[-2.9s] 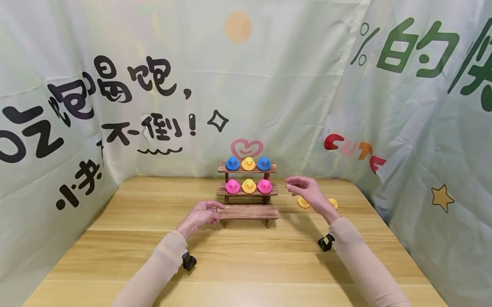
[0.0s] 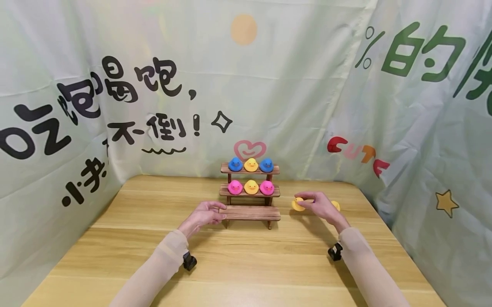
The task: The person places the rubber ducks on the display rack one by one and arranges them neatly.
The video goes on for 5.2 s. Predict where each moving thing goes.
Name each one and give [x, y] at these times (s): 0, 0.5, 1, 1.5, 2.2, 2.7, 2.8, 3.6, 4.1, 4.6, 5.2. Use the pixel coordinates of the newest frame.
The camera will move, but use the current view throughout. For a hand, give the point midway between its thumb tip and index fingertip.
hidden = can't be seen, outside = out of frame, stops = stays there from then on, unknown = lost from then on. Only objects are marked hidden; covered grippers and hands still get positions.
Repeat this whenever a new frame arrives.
yellow rubber duck: [298, 204] [291, 204] [286, 207] [275, 209] [263, 211] [251, 210] [248, 210] [236, 209] stops
right hand: [301, 200] [293, 200] [287, 205] [277, 207] [265, 209] [254, 209] [252, 209] [237, 208] [236, 209] [236, 210] [244, 206]

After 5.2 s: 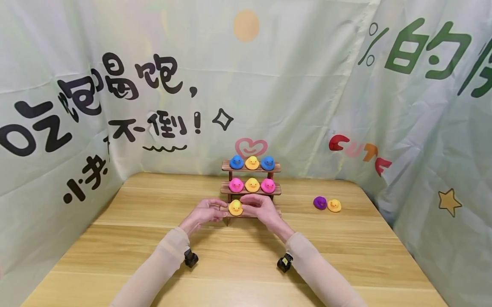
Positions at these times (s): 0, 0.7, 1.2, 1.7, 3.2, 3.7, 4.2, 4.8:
purple rubber duck: [320, 203] [320, 203] [320, 203] [320, 203] [319, 202] [314, 206] [312, 207] [303, 203]
right hand: [244, 204] [263, 205] [281, 204] [296, 204] [323, 199] [317, 203] [315, 203] [307, 199]

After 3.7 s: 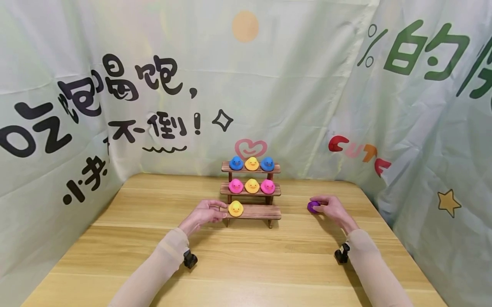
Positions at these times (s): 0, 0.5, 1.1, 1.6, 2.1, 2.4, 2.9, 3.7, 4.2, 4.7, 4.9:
purple rubber duck: [314, 206] [312, 207] [303, 203] [296, 204] [290, 205] [287, 205] [282, 204] [267, 208] [261, 208] [255, 209] [254, 209]
right hand: [317, 204] [315, 204] [307, 200] [299, 202] [294, 203] [291, 204] [287, 203] [272, 206] [265, 206] [259, 207] [258, 208]

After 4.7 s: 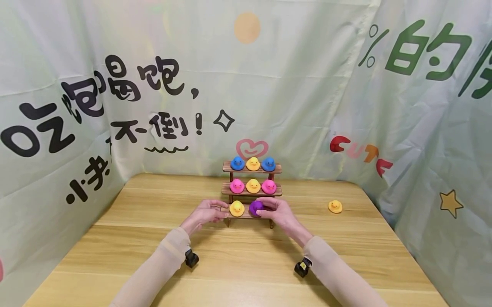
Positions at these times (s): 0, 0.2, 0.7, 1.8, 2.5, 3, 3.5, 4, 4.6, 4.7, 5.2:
right hand: [260, 207] [259, 208] [257, 208] [256, 209] [257, 208] [271, 201] [287, 201] [304, 204] [321, 200] [324, 199] [335, 196]

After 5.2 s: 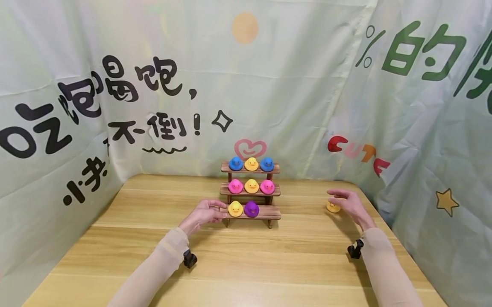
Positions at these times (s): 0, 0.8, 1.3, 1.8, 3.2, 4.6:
yellow rubber duck: [333, 206] [333, 206] [332, 205] [325, 202] [297, 201] [268, 210]
right hand: [333, 196] [336, 203] [335, 202] [327, 199] [300, 199] [272, 210]

